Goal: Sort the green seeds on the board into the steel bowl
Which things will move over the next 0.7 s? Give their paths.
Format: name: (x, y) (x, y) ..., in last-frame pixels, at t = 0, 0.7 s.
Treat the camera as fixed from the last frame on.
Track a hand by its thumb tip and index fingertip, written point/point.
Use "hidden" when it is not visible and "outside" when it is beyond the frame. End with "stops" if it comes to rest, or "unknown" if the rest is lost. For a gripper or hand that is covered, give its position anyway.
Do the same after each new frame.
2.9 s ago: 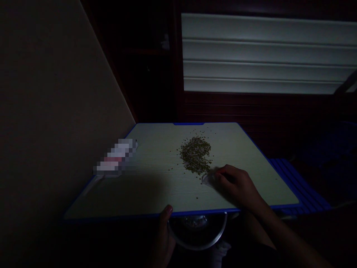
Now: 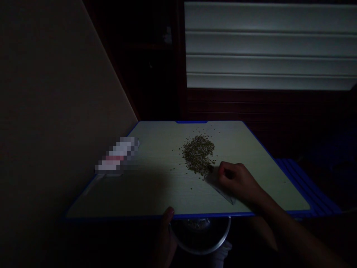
clear plastic protractor: (218, 186) (206, 182)
right hand: (219, 178)/(223, 182) (208, 173)/(205, 175)

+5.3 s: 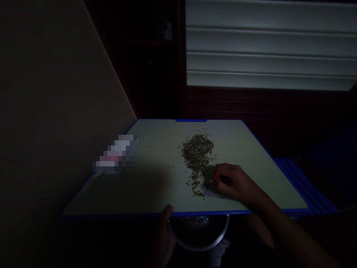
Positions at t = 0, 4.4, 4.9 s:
clear plastic protractor: (214, 189) (204, 195) (203, 202)
right hand: (217, 182)/(219, 185) (207, 186)/(204, 189) (206, 193)/(204, 197)

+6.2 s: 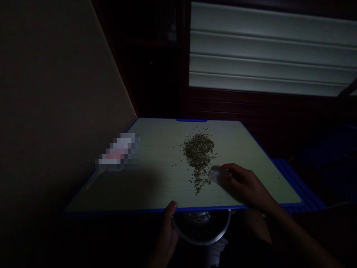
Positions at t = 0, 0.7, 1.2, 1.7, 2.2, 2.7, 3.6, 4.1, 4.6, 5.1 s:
clear plastic protractor: (219, 176) (218, 184) (217, 193) (219, 192) (218, 189) (218, 196) (214, 196) (214, 197) (216, 189) (217, 186)
right hand: (226, 177)/(220, 171) (228, 183)/(220, 178) (226, 194)/(218, 189) (228, 192)/(220, 187) (225, 187)/(217, 182) (227, 196)/(218, 191) (222, 196)/(213, 187) (223, 199)/(214, 190) (224, 189)/(216, 181) (224, 186)/(216, 179)

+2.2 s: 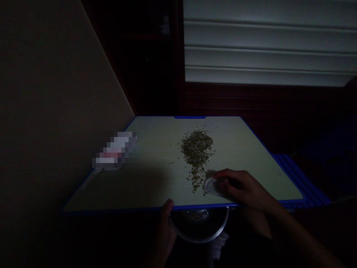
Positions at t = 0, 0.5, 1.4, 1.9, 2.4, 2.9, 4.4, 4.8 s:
clear plastic protractor: (214, 187) (215, 194) (210, 194) (210, 195) (213, 187) (213, 184) (204, 195) (206, 192)
right hand: (222, 184)/(214, 180) (224, 194)/(215, 189) (219, 194)/(209, 185) (219, 197)/(210, 188) (220, 187)/(212, 179) (220, 184)/(212, 177) (212, 196)/(200, 187) (212, 191)/(203, 184)

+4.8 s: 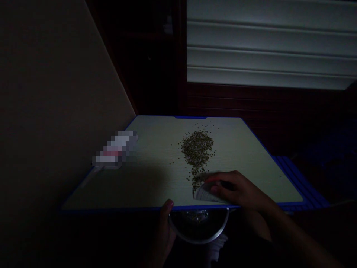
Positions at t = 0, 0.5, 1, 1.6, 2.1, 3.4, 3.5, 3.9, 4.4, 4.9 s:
clear plastic protractor: (206, 193) (213, 179) (211, 178) (210, 184) (211, 180) (206, 196) (206, 196) (207, 193) (211, 181) (210, 183)
right hand: (212, 192)/(203, 185) (216, 183)/(213, 177) (218, 179)/(213, 173) (217, 182)/(209, 177) (217, 179)/(210, 174) (214, 195)/(204, 191) (214, 196)/(204, 192) (214, 191)/(206, 186) (218, 178)/(211, 174) (216, 180)/(207, 176)

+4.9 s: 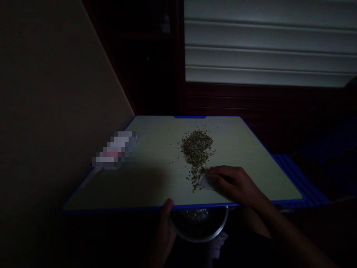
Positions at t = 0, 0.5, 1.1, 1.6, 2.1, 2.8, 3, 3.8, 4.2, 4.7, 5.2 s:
clear plastic protractor: (209, 182) (209, 184) (206, 191) (206, 195) (210, 183) (205, 193) (205, 194) (205, 191) (213, 175) (208, 181) (208, 184)
right hand: (215, 179)/(206, 174) (216, 179)/(206, 176) (212, 187)/(202, 183) (212, 191)/(204, 188) (217, 180)/(209, 177) (212, 190)/(202, 187) (212, 192)/(201, 189) (212, 187)/(202, 182) (219, 173)/(212, 169) (215, 179)/(206, 174) (215, 182)/(206, 178)

